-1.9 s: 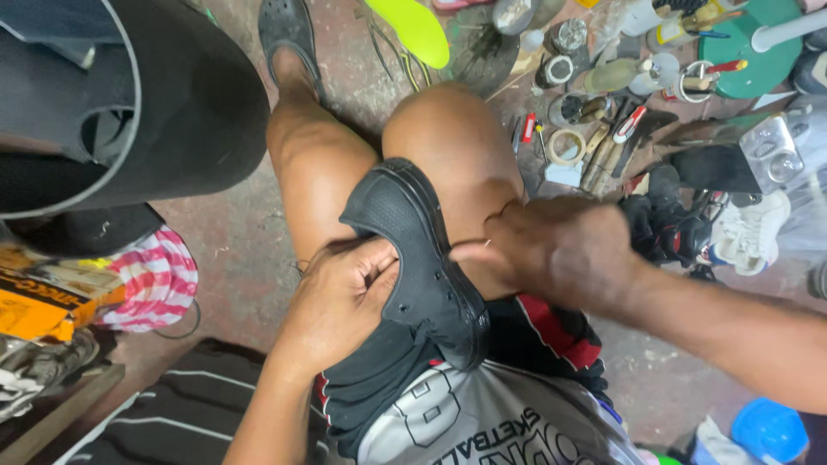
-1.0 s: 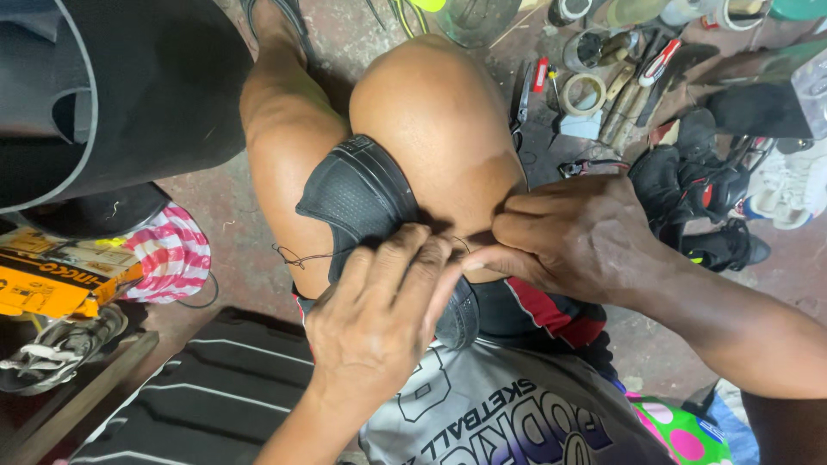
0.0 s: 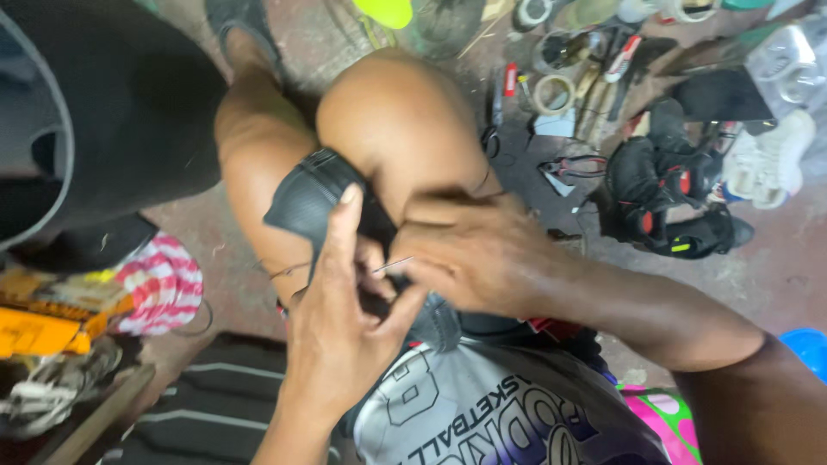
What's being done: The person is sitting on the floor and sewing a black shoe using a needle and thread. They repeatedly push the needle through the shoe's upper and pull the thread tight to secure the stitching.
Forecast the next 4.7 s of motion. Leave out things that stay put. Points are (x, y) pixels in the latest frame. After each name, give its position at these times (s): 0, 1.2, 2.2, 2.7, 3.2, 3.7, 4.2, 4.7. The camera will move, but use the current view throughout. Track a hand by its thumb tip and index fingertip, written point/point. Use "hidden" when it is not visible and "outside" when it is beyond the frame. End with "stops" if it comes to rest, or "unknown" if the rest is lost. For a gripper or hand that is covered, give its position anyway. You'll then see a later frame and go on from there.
black shoe: (362, 232) (374, 253) (363, 247) (358, 250) (369, 251) (374, 251) (370, 259) (378, 254)
sewing awl needle: (395, 265) (437, 250) (433, 256) (427, 261) (413, 261) (474, 238) (534, 215) (593, 193)
black thread: (291, 270) (404, 243) (480, 190) (466, 184) (487, 181) (462, 127) (488, 144) (475, 194)
left hand: (423, 290)/(344, 187) (429, 298)/(372, 208) (322, 287)/(301, 313) (331, 280)/(327, 261) (342, 266)/(306, 291) (353, 283)/(344, 273) (348, 296)/(353, 295) (247, 264)/(230, 245)
right hand: (407, 270)/(401, 255) (459, 240)/(430, 213) (385, 294)/(395, 214) (395, 305)/(404, 200) (417, 297)/(418, 245) (465, 215)/(468, 246) (438, 228)/(451, 245) (609, 142)/(575, 159)

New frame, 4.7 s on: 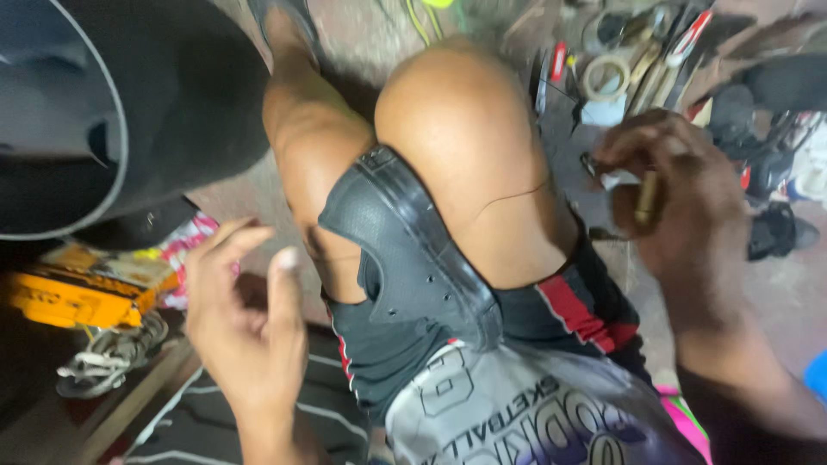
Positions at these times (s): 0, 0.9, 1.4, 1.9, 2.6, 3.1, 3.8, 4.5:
black shoe: (411, 252) (406, 273) (396, 288) (389, 283) (376, 253) (390, 257) (398, 257) (399, 260)
sewing awl needle: (645, 196) (421, 266) (409, 289) (411, 280) (413, 248) (424, 254) (428, 256) hidden
black thread: (510, 198) (510, 198) (510, 198) (510, 198) (510, 198) (508, 180) stops
left hand: (282, 258)/(266, 238) (388, 262)/(395, 253) (376, 271)/(389, 254) (382, 272)/(393, 258) (390, 252)/(384, 263) (361, 282)/(368, 265) (375, 259)/(372, 257) (381, 263)/(378, 264)
right hand: (668, 142)/(627, 160) (469, 285)/(435, 260) (459, 302)/(423, 284) (459, 300)/(422, 275) (451, 286)/(420, 252) (443, 266)/(435, 248) (449, 265)/(439, 250) (438, 266)/(452, 259)

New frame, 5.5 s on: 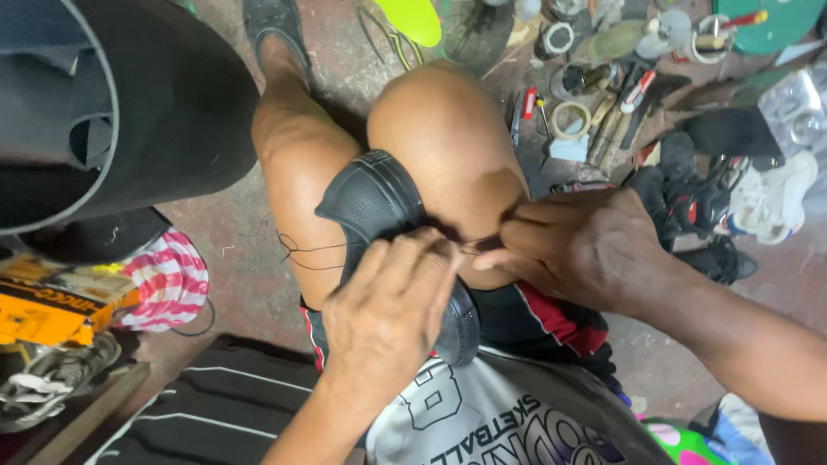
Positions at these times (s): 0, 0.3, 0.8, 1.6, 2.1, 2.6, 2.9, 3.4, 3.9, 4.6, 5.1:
black shoe: (394, 226) (414, 243) (404, 225) (422, 245) (402, 249) (398, 244) (407, 247) (407, 243) (404, 260) (414, 248) (407, 256)
sewing awl needle: (478, 244) (456, 249) (417, 258) (452, 266) (466, 261) (464, 250) (475, 268) hidden hidden hidden (440, 255)
black thread: (310, 251) (303, 237) (322, 241) (500, 185) (502, 194) (503, 181) (502, 184) (469, 243) (518, 173) (521, 211) (521, 211)
left hand: (452, 262)/(450, 238) (403, 254)/(398, 236) (465, 287)/(428, 175) (468, 288)/(416, 183) (368, 265)/(343, 284) (325, 272)/(322, 252) (377, 262)/(358, 266) (366, 265)/(363, 254) (371, 281)/(363, 285) (391, 282)/(366, 247) (378, 253)/(386, 224)
right hand: (493, 265)/(537, 249) (456, 276)/(455, 230) (437, 266)/(438, 254) (476, 256)/(459, 218) (421, 303)/(432, 222) (419, 285)/(428, 199) (478, 306)/(462, 199) (483, 252)/(499, 250) (462, 231)/(477, 245) (639, 205)/(595, 196) (477, 277)/(455, 249)

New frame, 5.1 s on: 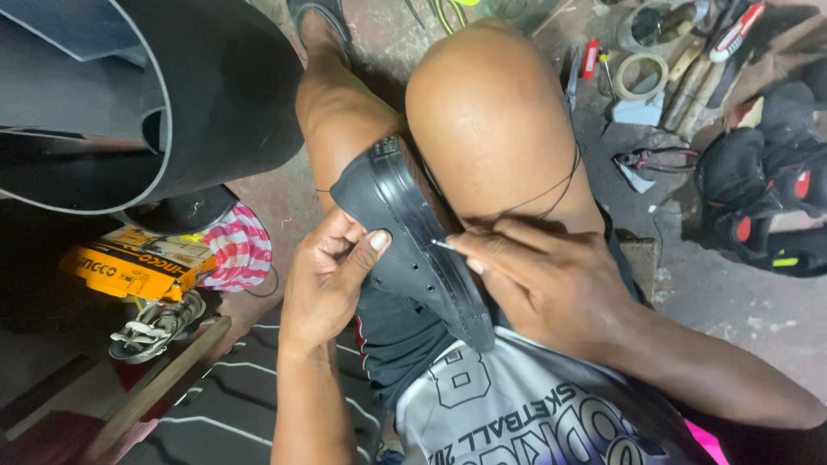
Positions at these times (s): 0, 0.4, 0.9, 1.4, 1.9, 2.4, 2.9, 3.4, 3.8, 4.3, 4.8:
black shoe: (413, 243) (414, 246) (413, 245) (415, 236) (408, 232) (405, 239) (431, 247) (400, 248) (417, 245) (418, 246) (419, 252)
sewing awl needle: (442, 244) (435, 243) (430, 242) (437, 232) (435, 234) (432, 235) (468, 235) (431, 235) (435, 233) (451, 230) (467, 226)
black thread: (543, 196) (543, 196) (543, 196) (543, 196) (543, 196) (335, 252) (305, 218) (304, 233) (537, 182) (315, 227) (319, 232)
left hand: (383, 239)/(392, 210) (386, 241)/(399, 212) (387, 241)/(400, 215) (401, 237)/(388, 258) (402, 227)/(391, 246) (306, 256)/(318, 273) (365, 266)/(361, 259) (360, 233)/(368, 223) (390, 241)/(378, 241) (396, 243)/(393, 241) (393, 248)/(396, 243)
right hand: (481, 268)/(458, 238) (476, 270)/(448, 239) (475, 267)/(447, 238) (479, 281)/(452, 233) (454, 257)/(448, 240) (461, 251)/(449, 233) (489, 243)/(473, 226) (459, 244)/(444, 229) (464, 259)/(448, 239) (439, 247)/(472, 238) (468, 242)/(527, 234)

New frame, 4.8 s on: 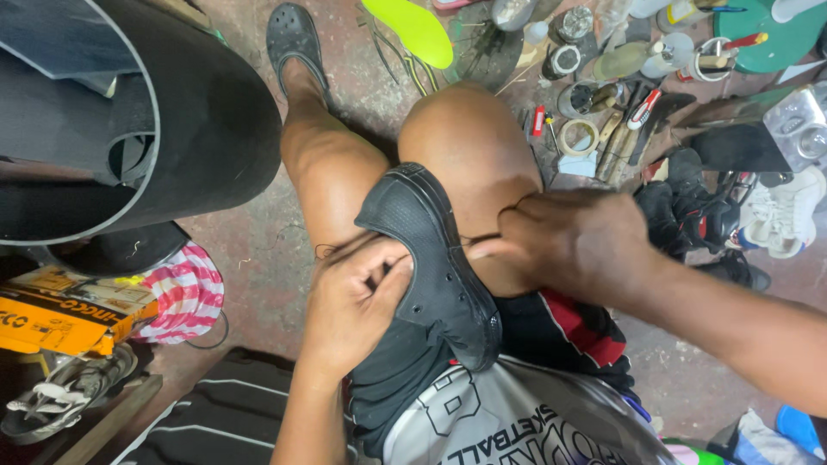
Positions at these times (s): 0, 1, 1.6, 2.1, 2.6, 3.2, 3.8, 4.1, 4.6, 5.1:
black shoe: (433, 265) (442, 253) (453, 240) (449, 248) (436, 250) (427, 241) (431, 251) (431, 252) (438, 268) (438, 249)
sewing awl needle: (478, 239) hidden hidden hidden hidden (490, 242) (495, 255) (480, 250) hidden hidden
black thread: (329, 249) (457, 272) (375, 249) (512, 207) (489, 216) (298, 262) (532, 181) (528, 184) (530, 180) (489, 228)
left hand: (408, 262)/(411, 256) (437, 292)/(431, 273) (495, 292)/(456, 218) (496, 294)/(442, 209) (369, 262)/(377, 241) (221, 266)/(218, 299) (409, 260)/(386, 265) (397, 250)/(370, 276) (414, 282)/(411, 272) (437, 276)/(411, 251)
right hand: (479, 253)/(533, 244) (497, 284)/(495, 262) (485, 273)/(477, 257) (647, 187)/(645, 169) (531, 240)/(505, 203) (436, 277)/(458, 205) (497, 302)/(488, 208) (478, 272)/(488, 251) (475, 247)/(490, 264) (585, 185)/(544, 210)

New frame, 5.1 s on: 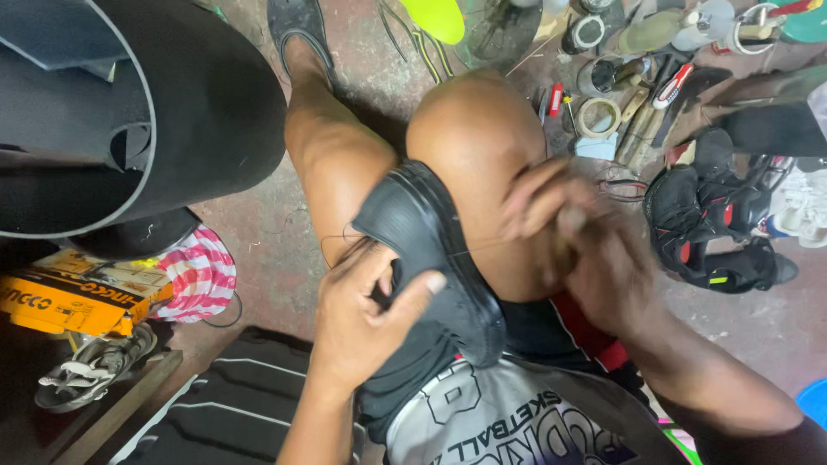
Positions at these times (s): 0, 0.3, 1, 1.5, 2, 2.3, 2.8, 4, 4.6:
black shoe: (433, 258) (421, 264) (411, 269) (419, 268) (424, 256) (420, 256) (428, 268) (426, 271) (421, 266)
sewing awl needle: hidden hidden (434, 266) (437, 260) (454, 257) (464, 256) (481, 253) (453, 254) (465, 241)
black thread: (485, 242) (527, 201) (527, 201) (527, 201) (527, 201) (527, 201) (529, 198) (530, 192) (324, 244)
left hand: (431, 287)/(405, 261) (411, 272)/(394, 275) (401, 273)/(402, 257) (412, 273)/(399, 272) (425, 258)/(410, 260) (411, 272)/(399, 264) (392, 291)/(386, 262) (404, 263)/(400, 255) (399, 264)/(395, 264)
right hand: (586, 203)/(542, 226) (580, 230)/(563, 204) (475, 280)/(450, 262) (480, 286)/(454, 253) (480, 278)/(462, 257) (465, 276)/(457, 268) (489, 263)/(473, 243) (479, 272)/(481, 267) (452, 258)/(507, 247)

